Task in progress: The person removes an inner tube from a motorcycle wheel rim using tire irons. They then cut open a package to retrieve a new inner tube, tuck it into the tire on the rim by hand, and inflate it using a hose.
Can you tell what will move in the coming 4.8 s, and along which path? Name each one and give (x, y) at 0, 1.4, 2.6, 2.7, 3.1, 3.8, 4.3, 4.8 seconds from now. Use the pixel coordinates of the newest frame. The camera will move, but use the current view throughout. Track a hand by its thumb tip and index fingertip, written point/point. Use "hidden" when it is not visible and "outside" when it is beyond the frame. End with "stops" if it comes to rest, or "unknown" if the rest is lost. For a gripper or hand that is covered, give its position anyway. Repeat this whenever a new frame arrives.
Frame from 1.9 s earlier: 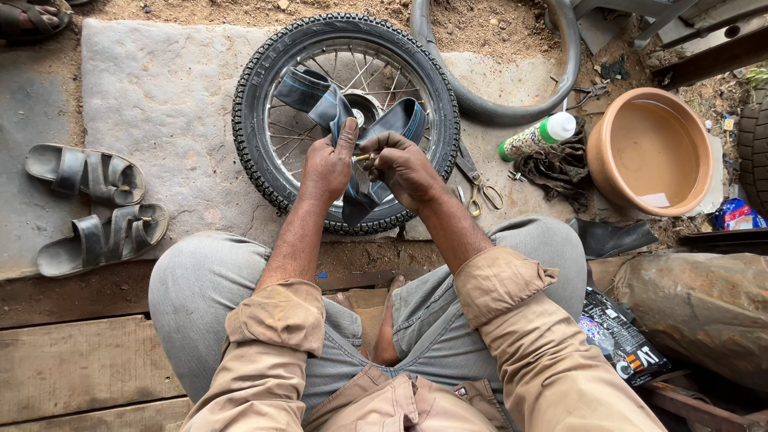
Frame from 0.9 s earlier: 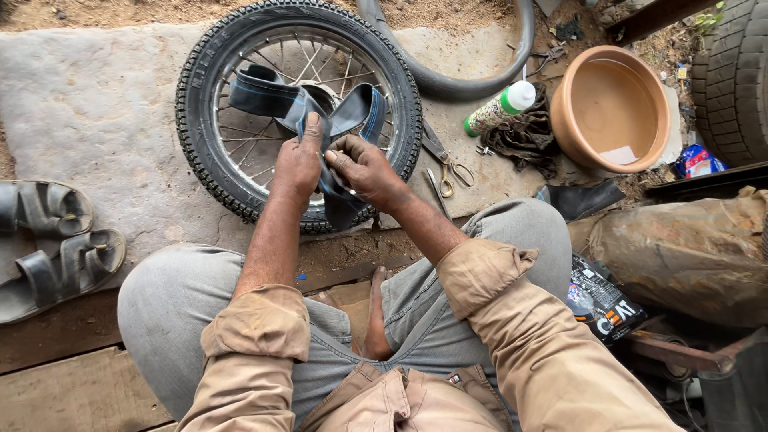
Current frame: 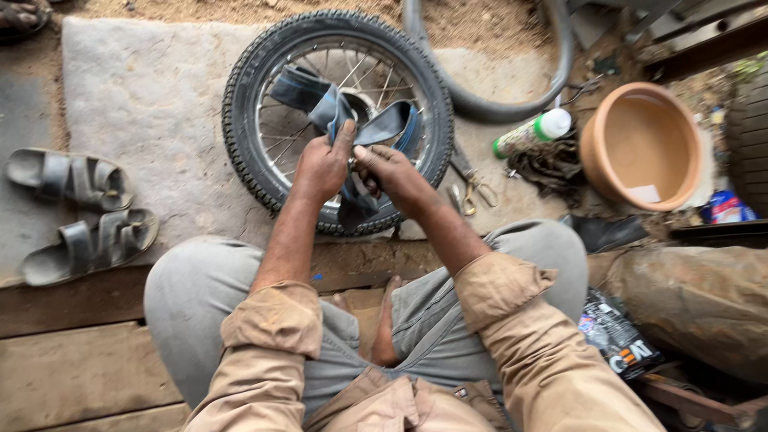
left hand: (351, 123)/(352, 153) (356, 145)/(359, 151) stops
right hand: (360, 154)/(361, 170) (367, 147)/(367, 145) (366, 152)/(364, 146) (370, 151)/(366, 142) (375, 152)/(368, 148) (383, 157)/(367, 145) (384, 149)/(369, 146) (384, 151)/(369, 145)

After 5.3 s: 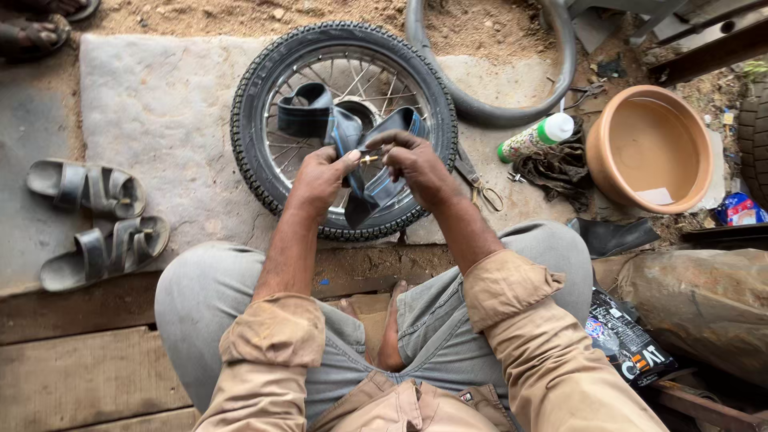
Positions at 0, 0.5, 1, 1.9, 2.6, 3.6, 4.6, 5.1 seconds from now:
right hand: (387, 163)/(370, 150) (386, 166)/(372, 154) (386, 165)/(371, 152) (385, 165)/(372, 155) (382, 169)/(366, 151) (371, 156)/(368, 152) (371, 160)/(368, 153) (371, 162)/(369, 155)

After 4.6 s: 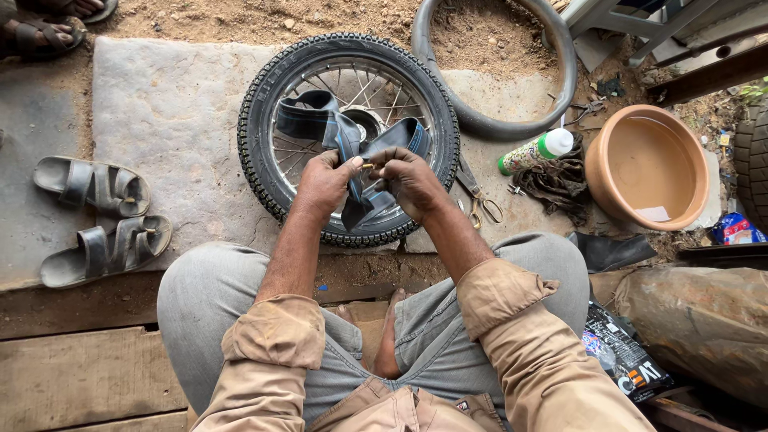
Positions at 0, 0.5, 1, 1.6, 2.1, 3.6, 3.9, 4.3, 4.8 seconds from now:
left hand: (359, 159)/(360, 160) (361, 160)/(362, 163) (362, 161)/(364, 161) (366, 164)/(367, 167) (367, 165)/(367, 165) (366, 164)/(363, 167) (365, 162)/(364, 164) (365, 158)/(367, 166) (365, 165)/(367, 175)

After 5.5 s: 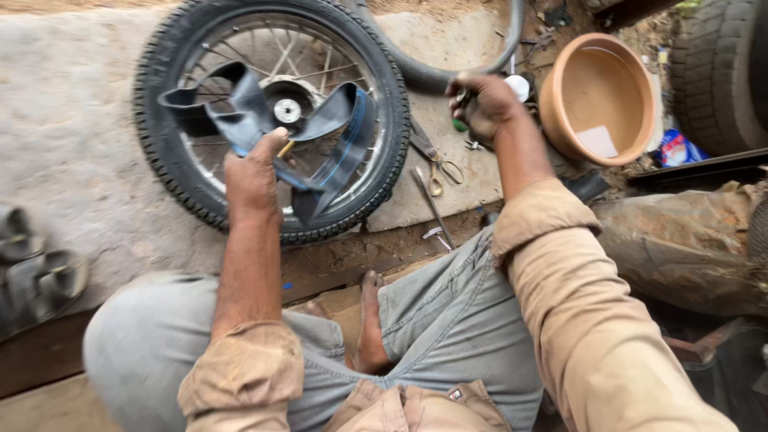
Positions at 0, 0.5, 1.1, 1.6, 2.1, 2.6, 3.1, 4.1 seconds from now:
black inner tube with blue stripe: (258, 134) (260, 104) (257, 127) stops
yellow air hose with brass nozzle: hidden hidden hidden hidden hidden outside outside (368, 13)
left hand: (281, 133)/(271, 127) (200, 87)/(172, 92) (213, 140)/(156, 148) (210, 152)/(157, 157) (213, 159)/(158, 160) (216, 145)/(158, 143) (195, 144)/(169, 126) (211, 139)/(207, 118)
right hand: (460, 78)/(455, 83) (456, 136)/(457, 134) (342, 4)/(348, 1) unknown

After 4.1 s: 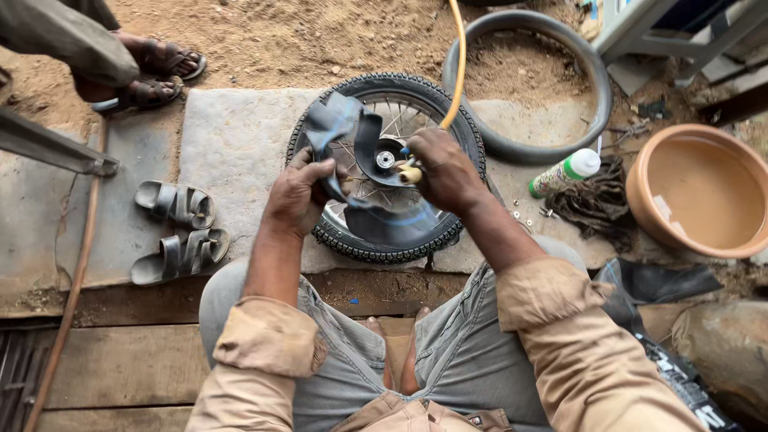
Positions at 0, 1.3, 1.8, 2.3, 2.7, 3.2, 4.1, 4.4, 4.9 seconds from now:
black inner tube with blue stripe: (360, 162) (348, 144) (339, 142) (344, 148) (340, 163) (341, 119) (382, 169) stops
yellow air hose with brass nozzle: (456, 96) (497, 144) (497, 145) (496, 146) (497, 145) (516, 106) (464, 136) (456, 142) (449, 143)
left hand: (328, 163)/(329, 152) (316, 145)/(317, 155) (321, 142)/(324, 144) (330, 141)/(329, 142) (329, 140)/(324, 147) (272, 143)/(273, 143) (345, 218)/(345, 232) (338, 211)/(343, 233) (357, 214)/(339, 238)
right hand: (406, 163)/(407, 153) (355, 188)/(383, 184) (353, 188)/(381, 187) (352, 188)/(375, 185) (354, 182)/(374, 182) (432, 103)/(438, 107) (388, 202)/(399, 203) (379, 210)/(393, 208) (379, 217)/(395, 214)

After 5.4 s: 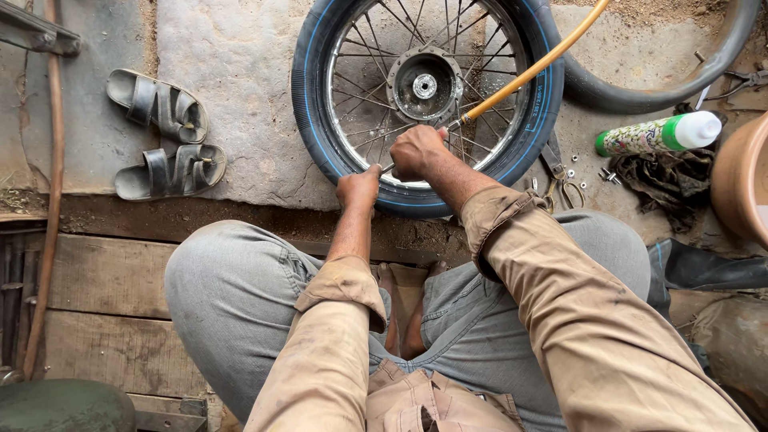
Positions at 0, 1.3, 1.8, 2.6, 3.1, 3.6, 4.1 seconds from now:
black inner tube with blue stripe: (427, 86) (423, 87) (416, 88) (418, 108) (425, 94) outside (452, 56)
yellow air hose with brass nozzle: (528, 74) (561, 68) outside (700, 74) outside stops
left hand: (377, 167)/(364, 181) (385, 166)/(363, 185) (390, 167)/(376, 175) (367, 157)/(340, 162) (309, 88)/(280, 78) (237, 23)/outside (238, 36)/(271, 46)
right hand: (400, 171)/(424, 163) (410, 166)/(429, 162) (628, 110)/(621, 99) (692, 190)/(660, 195) (548, 112)/(570, 111) (737, 33)/outside (725, 69)/(680, 59)

